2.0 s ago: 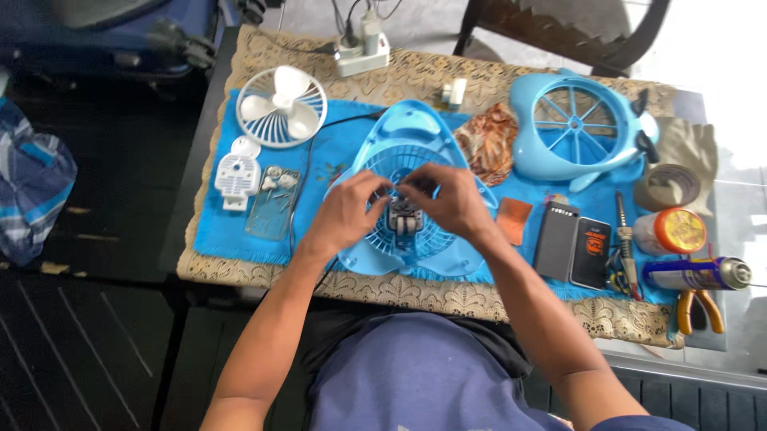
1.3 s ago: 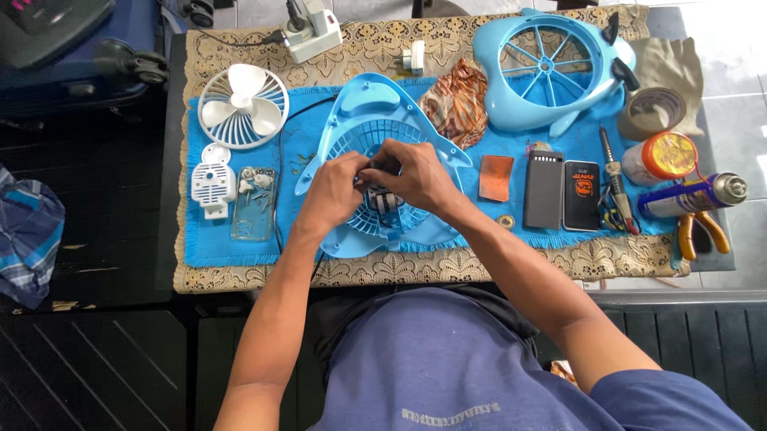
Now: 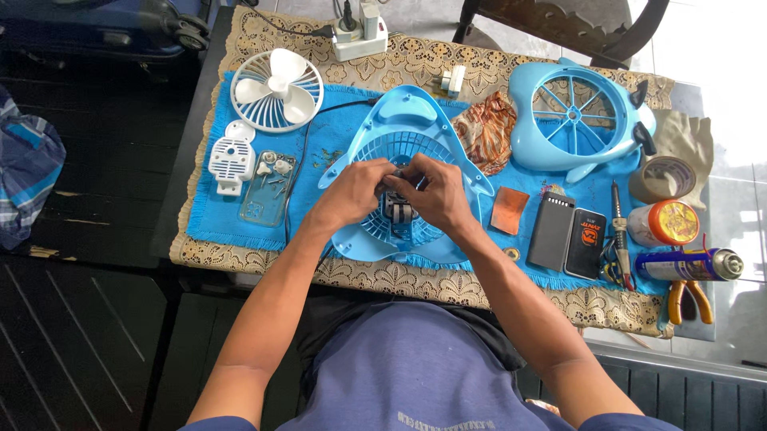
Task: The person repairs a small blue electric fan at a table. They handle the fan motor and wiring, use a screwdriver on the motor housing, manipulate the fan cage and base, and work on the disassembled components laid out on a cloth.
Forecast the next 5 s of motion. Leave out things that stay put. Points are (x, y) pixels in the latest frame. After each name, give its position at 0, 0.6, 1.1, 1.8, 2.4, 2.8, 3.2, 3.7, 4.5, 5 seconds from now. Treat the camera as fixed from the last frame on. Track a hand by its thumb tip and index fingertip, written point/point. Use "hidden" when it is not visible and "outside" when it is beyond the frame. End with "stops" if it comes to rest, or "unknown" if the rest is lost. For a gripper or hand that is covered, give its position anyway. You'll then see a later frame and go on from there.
left hand: (372, 187)/(394, 170) (379, 191)/(396, 177) (387, 191)/(388, 181) (397, 185)/(402, 153) (384, 185)/(399, 158) (392, 187)/(400, 153) (392, 190)/(396, 152) (393, 184)/(399, 143) (397, 189)/(403, 132) (399, 190)/(404, 138)
right hand: (389, 181)/(408, 179) (387, 181)/(402, 173) (398, 188)/(393, 180) (387, 183)/(395, 172) (403, 181)/(387, 171) (395, 177)/(388, 168) (388, 181)/(391, 166) (391, 178)/(386, 158) (390, 176)/(392, 159) (392, 177)/(396, 160)

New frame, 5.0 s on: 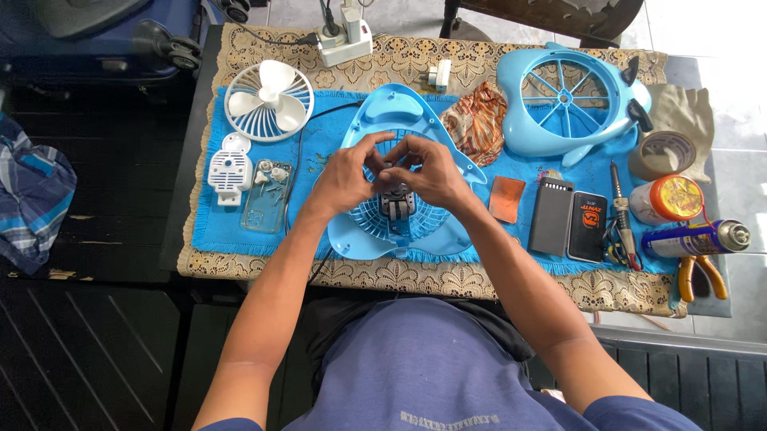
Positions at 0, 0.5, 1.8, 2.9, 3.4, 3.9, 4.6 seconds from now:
small black screwdriver: (397, 164) (396, 164) (427, 166) (405, 184) stops
left hand: (393, 188)/(393, 135) (391, 186)/(394, 135) (384, 192)/(386, 178) (379, 186)/(380, 185) (384, 185)/(384, 181) (388, 190)/(378, 192) (390, 185)/(380, 188)
right hand: (385, 175)/(387, 158) (383, 174)/(389, 158) (417, 168)/(420, 162) (401, 195)/(399, 186) (409, 191)/(402, 179) (400, 196)/(399, 183) (401, 196)/(399, 185)

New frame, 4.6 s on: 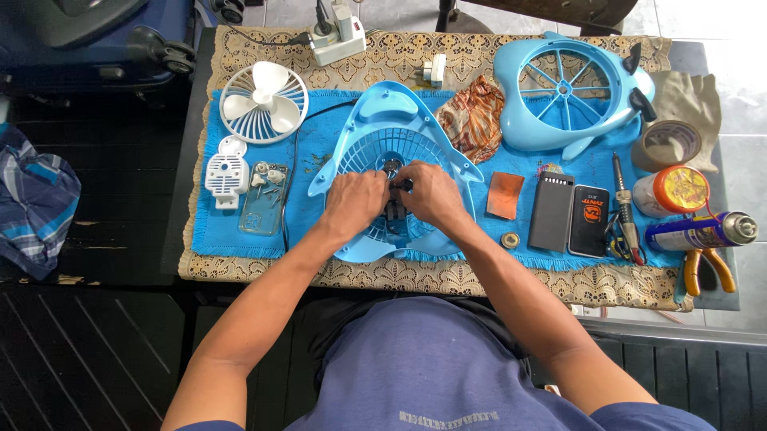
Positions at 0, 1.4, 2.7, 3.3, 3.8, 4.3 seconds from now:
small black screwdriver: (404, 184) (404, 183) (376, 127) (464, 155) (416, 143) (392, 147)
left hand: (387, 182)/(378, 186) (385, 168)/(373, 168) (291, 173)/(280, 164) (399, 223)/(388, 178) (391, 194)/(387, 152) (386, 159)/(386, 138)
right hand: (399, 194)/(397, 182) (396, 196)/(395, 182) (361, 135)/(359, 129) (452, 160)/(447, 148) (400, 149)/(410, 136) (387, 154)/(391, 143)

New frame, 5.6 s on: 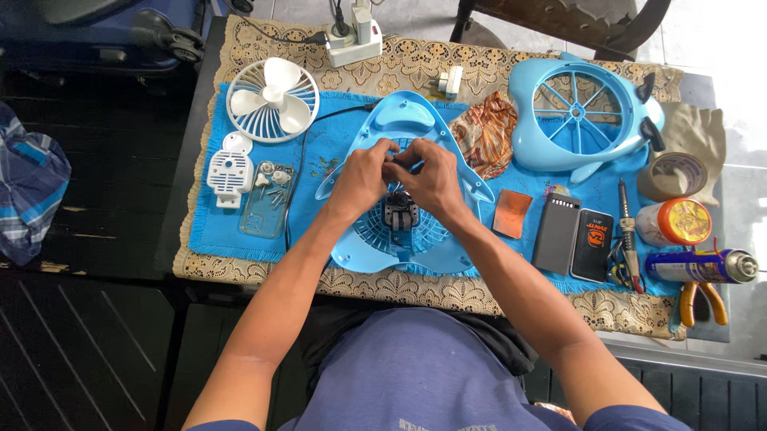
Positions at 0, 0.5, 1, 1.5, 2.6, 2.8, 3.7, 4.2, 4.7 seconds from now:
left hand: (385, 172)/(394, 150) (397, 173)/(392, 156) (395, 165)/(390, 151) (395, 169)/(396, 135) (397, 164)/(391, 138) (400, 171)/(397, 133) (394, 170)/(398, 123) stops
right hand: (387, 168)/(402, 162) (402, 166)/(403, 158) (391, 160)/(402, 153) (402, 167)/(392, 156) (387, 163)/(391, 153) (393, 164)/(386, 153) (395, 159)/(386, 151) (397, 157)/(385, 145) (400, 158)/(386, 143)

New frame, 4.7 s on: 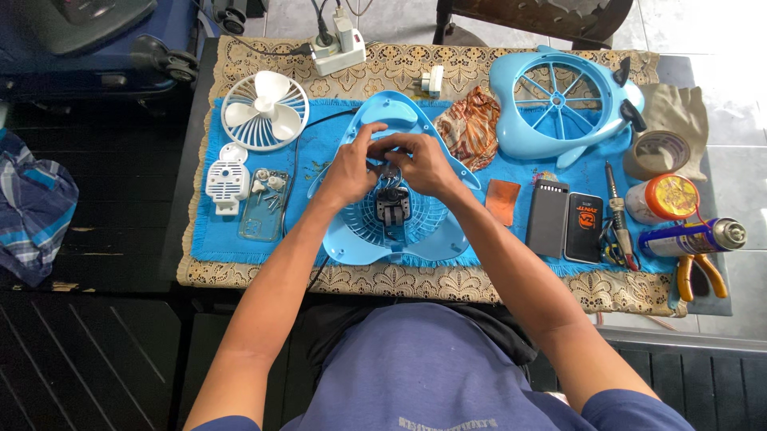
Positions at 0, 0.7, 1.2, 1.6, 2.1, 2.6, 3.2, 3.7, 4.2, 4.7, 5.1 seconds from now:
small black screwdriver: (394, 154) (396, 153) (413, 147) (409, 150) (401, 155) (405, 154) (408, 151) (344, 137) (307, 166) (390, 133) (418, 151)
left hand: (382, 171)/(384, 127) (375, 168)/(378, 152) (381, 169)/(380, 152) (380, 162)/(384, 153) (383, 169)/(382, 152) (386, 154)/(385, 149) (384, 165)/(389, 151) (295, 170)/(288, 161) (272, 190)/(264, 182) (323, 163)/(317, 152) (387, 170)/(391, 153)
right hand: (388, 157)/(374, 144) (397, 155)/(382, 145) (413, 148)/(403, 136) (408, 151)/(400, 140) (401, 157)/(392, 145) (403, 153)/(398, 142) (407, 147)/(403, 139) (355, 123)/(355, 124) (308, 165)/(314, 157) (389, 123)/(400, 121) (407, 145)/(417, 141)

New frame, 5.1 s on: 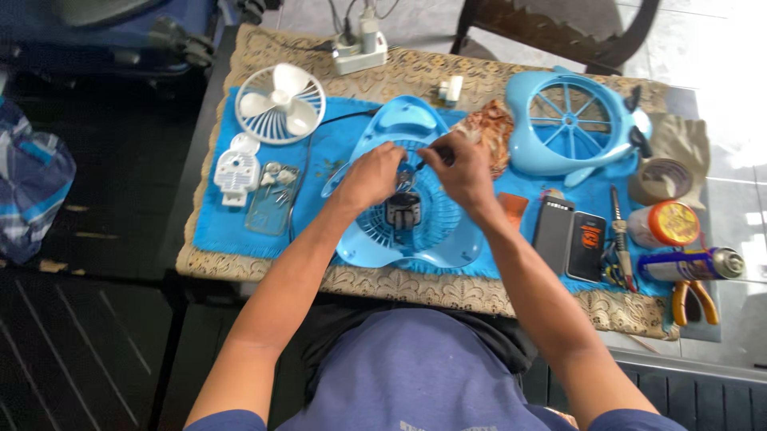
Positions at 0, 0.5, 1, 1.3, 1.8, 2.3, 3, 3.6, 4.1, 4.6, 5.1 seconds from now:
left hand: (398, 175)/(404, 159) (400, 188)/(403, 172) (402, 191)/(405, 174) (412, 179)/(411, 167) (407, 170)/(409, 163) (416, 172)/(411, 164) (417, 168)/(412, 146) (421, 174)/(426, 150) (422, 165)/(418, 150) (416, 164)/(414, 143) (416, 163)/(420, 143)
right hand: (422, 153)/(431, 149) (416, 157)/(431, 154) (414, 162)/(431, 157) (406, 162)/(421, 159) (407, 161)/(422, 156) (415, 163)/(421, 158) (404, 161)/(417, 149) (430, 165)/(421, 156) (410, 160)/(418, 154) (416, 158)/(416, 147) (420, 156)/(410, 144)

